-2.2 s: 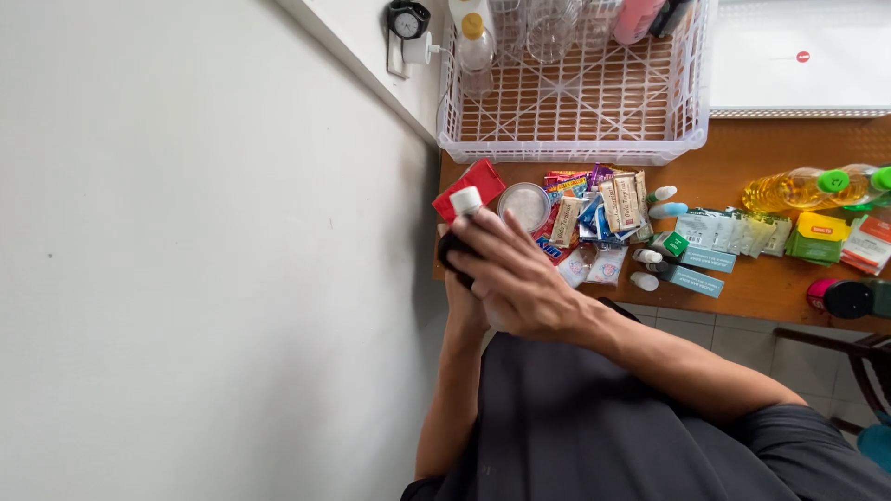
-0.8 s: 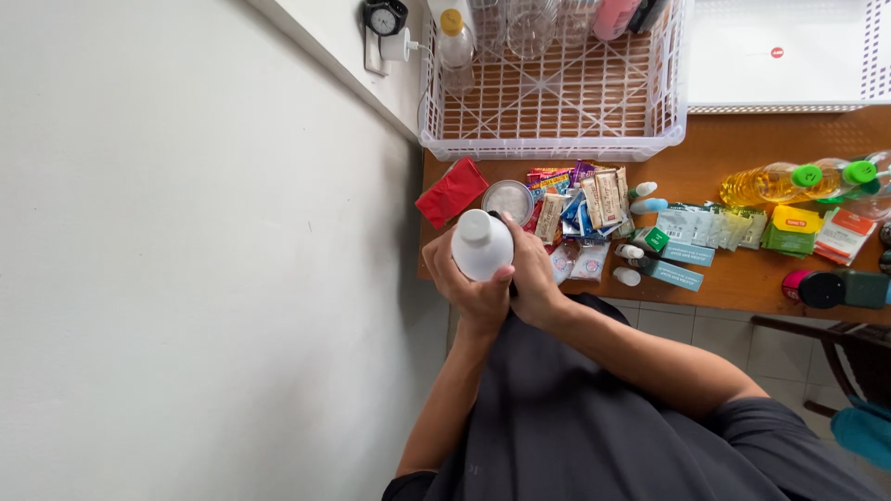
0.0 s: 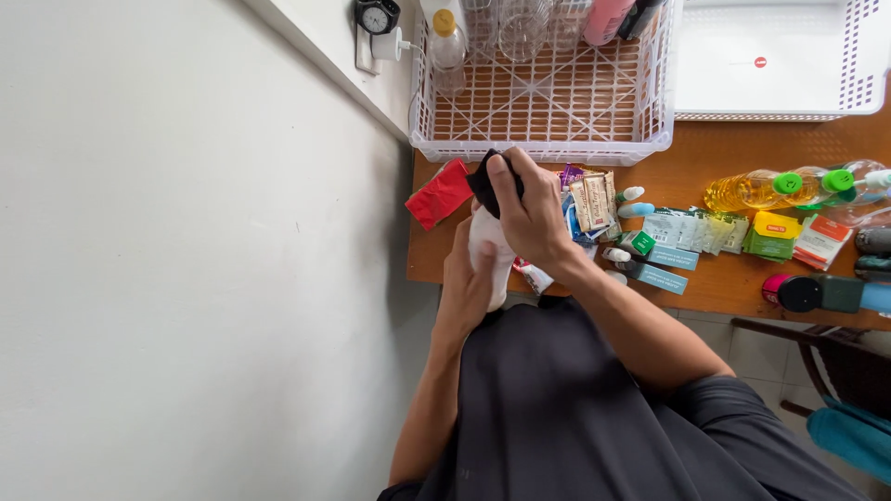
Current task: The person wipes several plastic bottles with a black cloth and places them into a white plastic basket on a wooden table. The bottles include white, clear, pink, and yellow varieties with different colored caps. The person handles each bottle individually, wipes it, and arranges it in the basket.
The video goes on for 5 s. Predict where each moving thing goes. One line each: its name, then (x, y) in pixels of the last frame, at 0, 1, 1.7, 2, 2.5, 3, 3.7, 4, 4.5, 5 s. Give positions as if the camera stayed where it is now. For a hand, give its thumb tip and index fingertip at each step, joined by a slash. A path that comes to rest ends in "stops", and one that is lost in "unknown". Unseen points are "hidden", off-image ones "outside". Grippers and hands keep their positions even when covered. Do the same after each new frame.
small white plastic bottle: (490, 250) (401, 249) (456, 233) (522, 141) (498, 33) (482, 50) (495, 52) stops
black cloth: (490, 182) (445, 254) (496, 211) (520, 198) stops
yellow oil bottle with green cap: (749, 192) (749, 192) (749, 192) (749, 192) (749, 192) (749, 192) (749, 192) (749, 192) (749, 192) (788, 160)
left hand: (482, 236)/(482, 207) (403, 261)/(387, 243) (473, 243)/(444, 215) (540, 168)/(500, 119) (500, 66)/(489, 71) (480, 68)/(482, 65) (527, 116)/(521, 92) (624, 179)/(642, 160) (728, 189)/(739, 174) (763, 173)/(758, 120)
right hand: (485, 169)/(488, 178) (465, 270)/(451, 235) (509, 202)/(510, 191) (528, 135)/(547, 93) (498, 30)/(510, 0) (478, 37)/(487, 12) (571, 117)/(578, 89) (698, 188)/(715, 174) (788, 168)/(819, 157) (823, 142)/(857, 124)

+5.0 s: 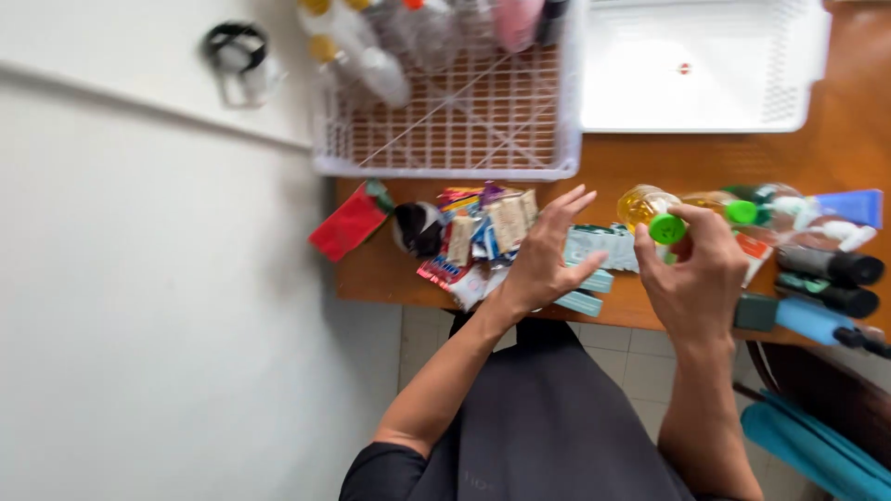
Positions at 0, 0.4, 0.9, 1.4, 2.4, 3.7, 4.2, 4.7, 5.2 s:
black cloth: (418, 228) (418, 228) (393, 221) (317, 296) (288, 325) (290, 308) (350, 305) (364, 308) (276, 320)
yellow oil bottle with green cap: (649, 214) (418, 288) (350, 310) (396, 315) (340, 286) (400, 327) (394, 314) (332, 303) (383, 319)
left hand: (595, 249)/(588, 196) (435, 310)/(391, 266) (324, 323)/(308, 290) (323, 308)/(350, 281) (300, 328)/(326, 275) (333, 325)/(352, 280) (358, 320)/(381, 297) (261, 359)/(266, 293) (298, 311)/(338, 289)
right hand: (640, 227)/(669, 211) (392, 321)/(394, 266) (397, 241)/(391, 225) (292, 295)/(285, 270) (302, 343)/(282, 299) (288, 317)/(281, 273) (333, 282)/(310, 290) (375, 278)/(353, 285) (265, 331)/(281, 270)

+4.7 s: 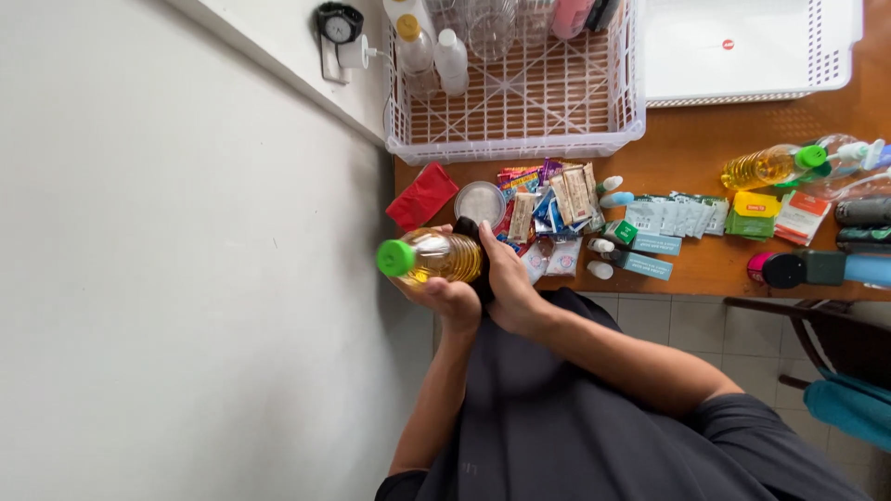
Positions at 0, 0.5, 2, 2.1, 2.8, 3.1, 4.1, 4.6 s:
black cloth: (475, 257) (461, 216) (444, 258) (460, 254) (472, 249) (469, 199) (502, 206) (502, 206)
yellow oil bottle with green cap: (437, 257) (480, 279) (402, 261) (415, 275) (407, 281) (404, 283) (494, 41) (483, 59)
left hand: (415, 281)/(396, 231) (434, 245)/(457, 233) (391, 263)/(404, 238) (396, 283)/(380, 249) (415, 294)/(376, 267) (418, 279)/(384, 264) (509, 72)/(476, 66) (494, 77)/(475, 74)
right hand: (487, 225)/(460, 237) (456, 223)/(458, 172) (441, 277)/(433, 237) (469, 251)/(444, 248) (465, 232)/(470, 241) (453, 205)/(463, 181) (488, 26)/outside (475, 35)/(483, 9)

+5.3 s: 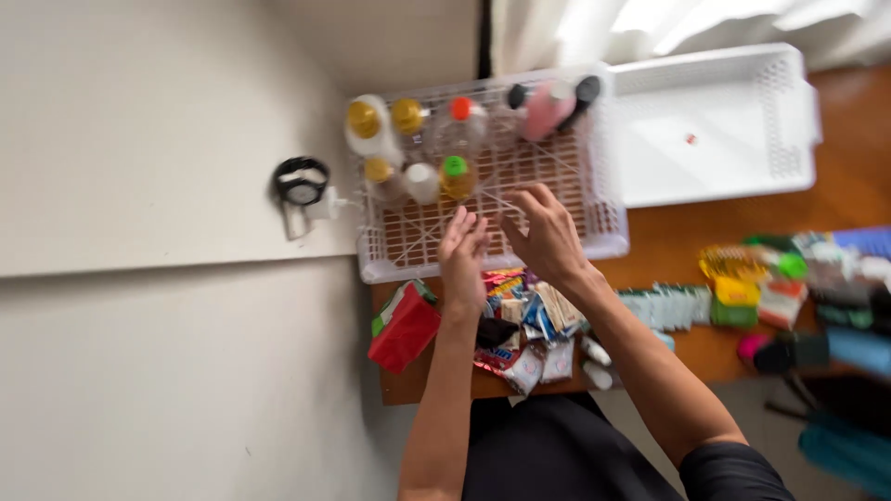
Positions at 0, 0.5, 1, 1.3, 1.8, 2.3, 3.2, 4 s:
black cloth: (494, 331) (494, 331) (494, 331) (494, 331) (494, 331) (473, 308) (527, 349) (511, 388)
yellow oil bottle with green cap: (745, 263) (745, 263) (730, 257) (738, 258) (566, 344) (436, 425) (527, 405) (499, 420)
left hand: (480, 230)/(461, 212) (685, 314)/(686, 299) (759, 280)/(752, 249) (767, 277)/(759, 229) (598, 395)/(564, 345) (431, 484)/(411, 427) (525, 469)/(513, 408) (508, 494)/(495, 451)
right hand: (503, 219)/(506, 194) (776, 322)/(796, 309) (793, 257)/(819, 245) (802, 255)/(822, 252) (603, 397)/(614, 366) (475, 353)/(466, 326) (522, 399)/(524, 374) (518, 452)/(513, 428)

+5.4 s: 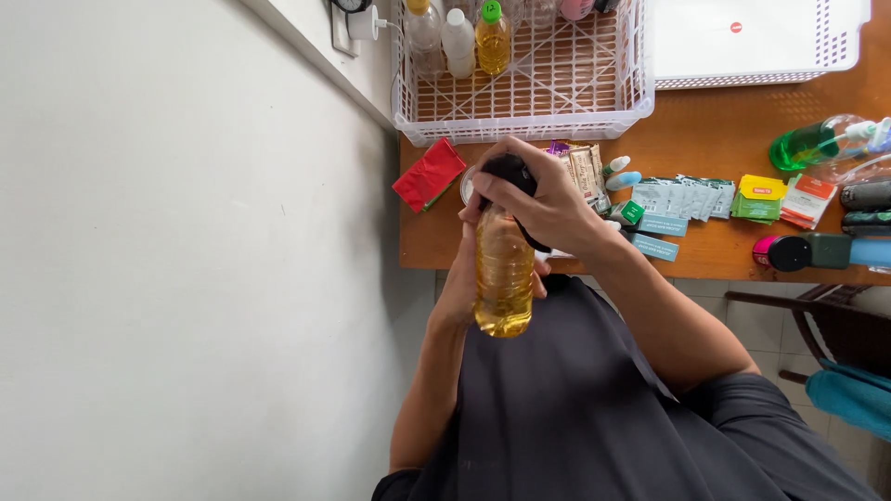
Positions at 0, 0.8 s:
black cloth: (511, 178) (487, 277)
yellow oil bottle with green cap: (504, 267) (412, 229)
left hand: (460, 223)/(523, 234) (388, 250)/(391, 208)
right hand: (479, 181)/(474, 178) (494, 255)/(477, 262)

